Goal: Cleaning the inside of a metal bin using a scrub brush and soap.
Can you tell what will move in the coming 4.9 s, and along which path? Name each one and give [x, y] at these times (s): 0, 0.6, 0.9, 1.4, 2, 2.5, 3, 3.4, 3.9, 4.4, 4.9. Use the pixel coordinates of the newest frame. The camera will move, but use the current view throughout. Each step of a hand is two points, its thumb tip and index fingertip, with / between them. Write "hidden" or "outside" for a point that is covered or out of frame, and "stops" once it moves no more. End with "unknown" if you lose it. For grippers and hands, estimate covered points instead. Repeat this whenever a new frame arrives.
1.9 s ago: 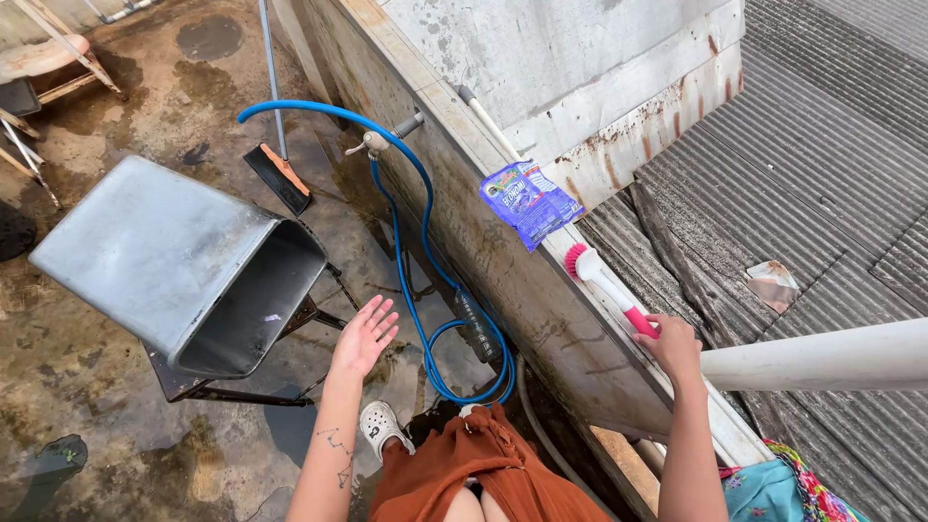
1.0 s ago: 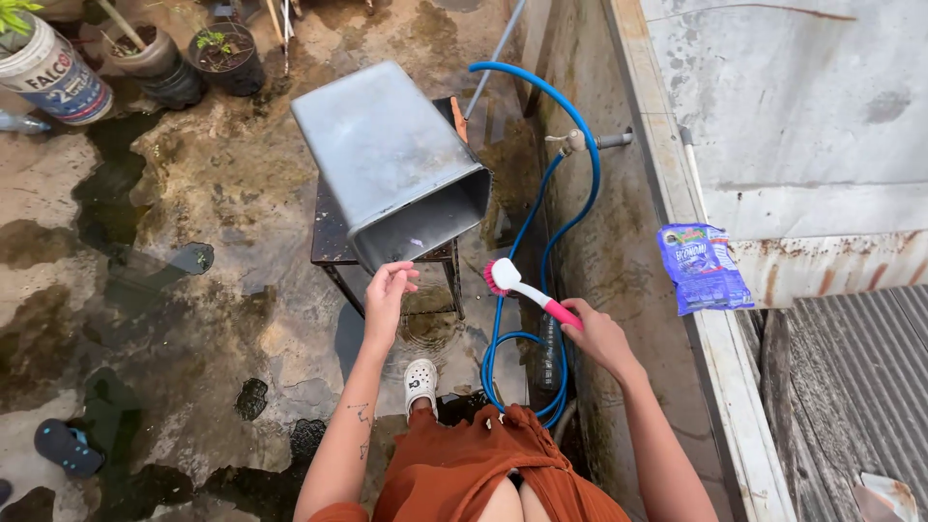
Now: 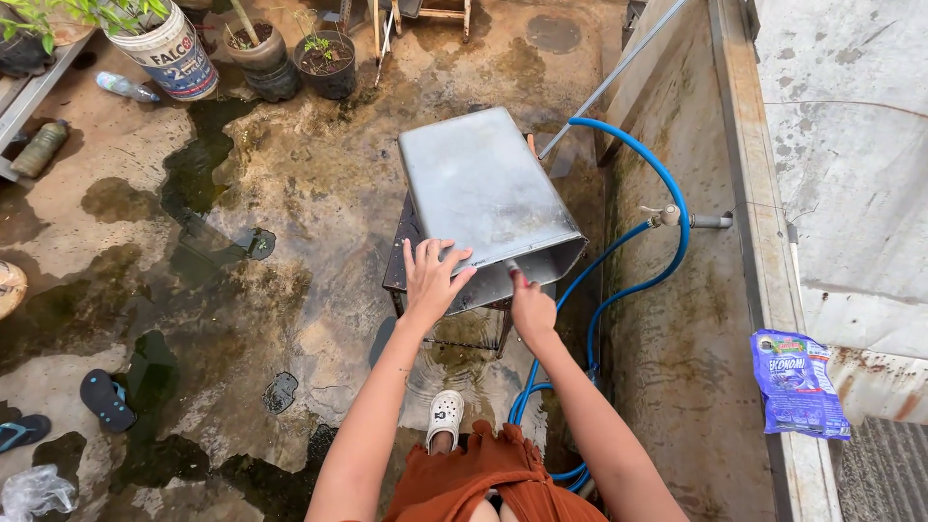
grey rectangular metal bin: [487, 206] [476, 199] [474, 202] [474, 206] [479, 203] [480, 202] [477, 209] [475, 212] [471, 211] [467, 215] [470, 224]
pink and white scrub brush: [513, 268] [479, 287] [533, 262] [529, 261] [531, 259] [520, 259] [516, 269] [471, 301] [466, 300] [483, 292] [526, 276]
right hand: [522, 291]/[521, 273] [490, 298]/[489, 282] [535, 281]/[536, 262] [537, 281]/[537, 264] [534, 271]/[534, 254] [526, 273]/[526, 256] [524, 294]/[523, 269] [490, 324]/[482, 297] [484, 321]/[479, 294] [493, 320]/[490, 293] [532, 307]/[532, 279]

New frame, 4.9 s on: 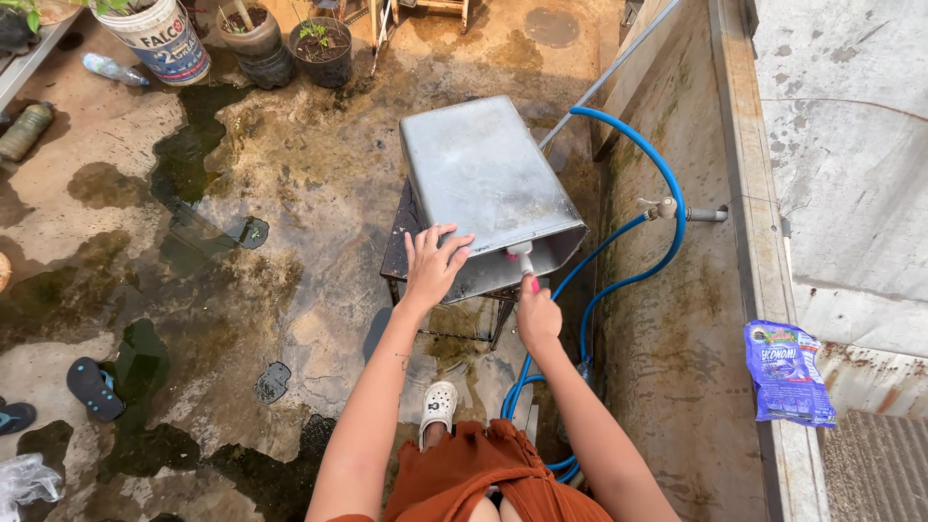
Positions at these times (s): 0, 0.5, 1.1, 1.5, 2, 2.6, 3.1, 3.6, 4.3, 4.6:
pink and white scrub brush: [526, 267] [538, 249] [522, 253] [509, 258] [482, 266] [545, 250] [492, 264] [464, 267] stops
left hand: [469, 250]/[471, 238] [450, 244]/[464, 238] stops
right hand: [531, 297]/[532, 270] [537, 267]/[538, 246] [519, 264]/[525, 250] [513, 274]/[510, 247] [487, 281]/[481, 259] [548, 267]/[545, 248] [493, 275]/[487, 261] [471, 278]/[467, 270] [467, 279]/[467, 271] [473, 290]/[470, 272]

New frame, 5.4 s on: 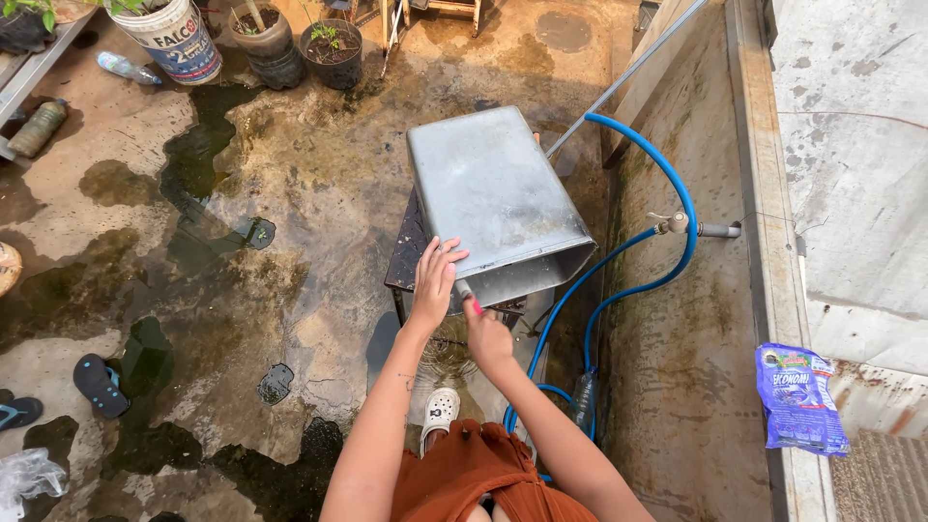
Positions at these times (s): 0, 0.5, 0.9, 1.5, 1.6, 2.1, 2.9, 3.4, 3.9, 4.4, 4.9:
pink and white scrub brush: [468, 296] [503, 297] [474, 287] [472, 293] [472, 288] [540, 287] [556, 288] [482, 315] [484, 321] [494, 323] [556, 309]
left hand: [450, 262]/[464, 253] [451, 263]/[464, 255] [449, 264]/[463, 254] [449, 264]/[464, 254] [450, 265]/[463, 254] [452, 263]/[467, 255] [453, 263]/[467, 254] [448, 262]/[463, 251] [448, 262]/[462, 252] [448, 263]/[463, 253] [436, 283]/[439, 259]
right hand: [487, 322]/[484, 292] [513, 329]/[510, 301] [481, 309]/[473, 284] [479, 316]/[475, 293] [479, 307]/[472, 283] [543, 317]/[545, 290] [561, 320]/[563, 293] [498, 357]/[491, 324] [501, 363]/[494, 328] [515, 367]/[511, 335] [563, 346]/[565, 316]

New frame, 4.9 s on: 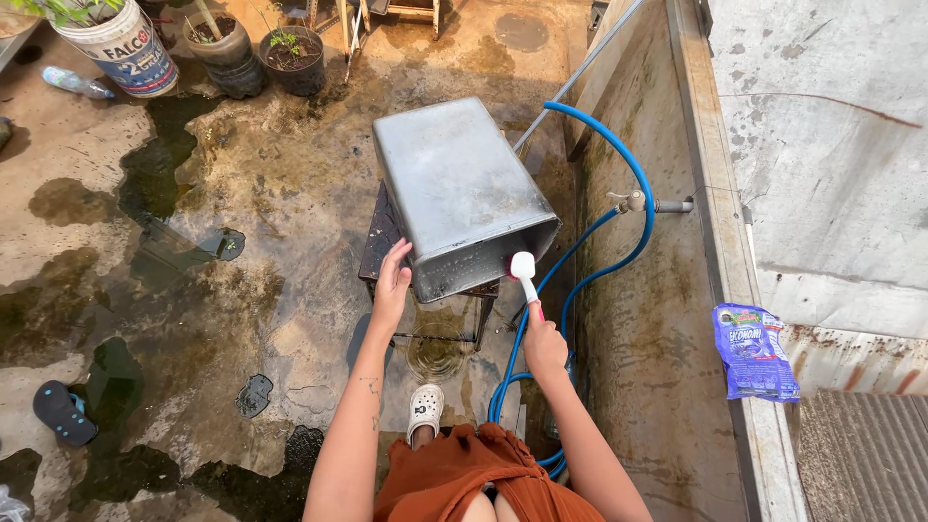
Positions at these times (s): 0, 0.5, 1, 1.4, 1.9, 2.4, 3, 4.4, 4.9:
grey rectangular metal bin: [463, 196] [466, 199] [465, 206] [450, 221] [443, 216] [441, 215] [438, 216] [447, 218] [449, 217]
pink and white scrub brush: [529, 290] [522, 293] [528, 273] [523, 252] [458, 217] [476, 226] [433, 220] [386, 239] [395, 247]
left hand: [410, 266]/[413, 244] [422, 282]/[410, 281] [415, 253]/[403, 256] [384, 241]/[364, 233] [395, 250]/[381, 213] [392, 245]/[377, 207] [386, 253]/[373, 218] [374, 264]/[350, 231] [379, 257]/[356, 227]
right hand: [538, 325]/[539, 297] [527, 324]/[533, 305] [556, 307]/[551, 282] [547, 261]/[539, 252] [461, 205]/[459, 183] [480, 212]/[482, 193] [430, 200]/[428, 179] [396, 234]/[401, 235] [403, 239]/[409, 239]

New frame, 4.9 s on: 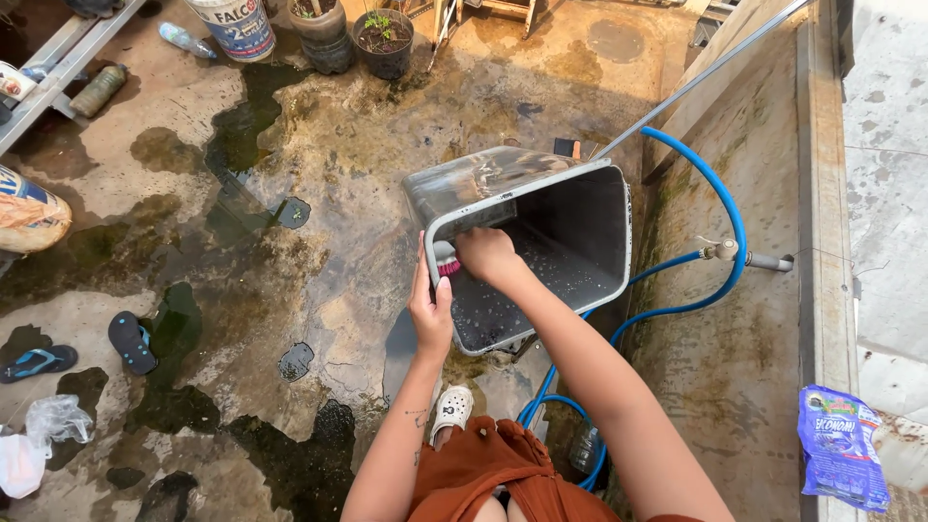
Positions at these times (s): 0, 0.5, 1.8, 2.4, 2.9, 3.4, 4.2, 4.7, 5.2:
pink and white scrub brush: [454, 257] [485, 274] [498, 250] [499, 247] [476, 230] [463, 241] [469, 259] [456, 248] [494, 227]
right hand: [464, 250]/[469, 250] [503, 276]/[494, 265] [514, 249]/[513, 247] [515, 240]/[514, 236] [493, 229]/[493, 226] [476, 241]/[478, 237] [491, 261]/[485, 257] [467, 237]/[470, 230] [504, 229]/[504, 218]

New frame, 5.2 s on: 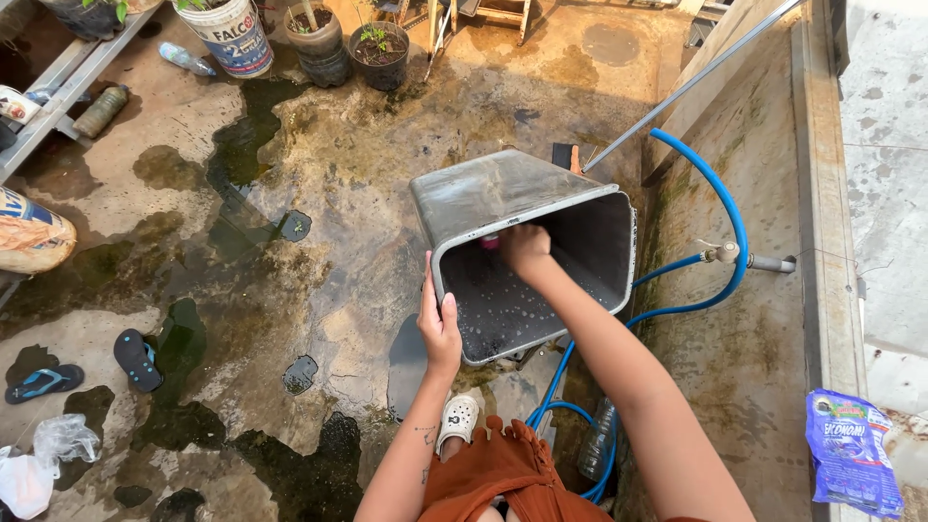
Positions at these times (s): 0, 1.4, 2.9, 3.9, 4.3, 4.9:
pink and white scrub brush: [496, 239] [527, 240] [503, 273] [596, 273] [537, 226] [534, 226]
right hand: [506, 242]/[506, 231] [536, 250]/[536, 251] [530, 288]/[522, 272] [617, 283]/[613, 280] [548, 223]/[548, 220] [551, 225]/[546, 220]

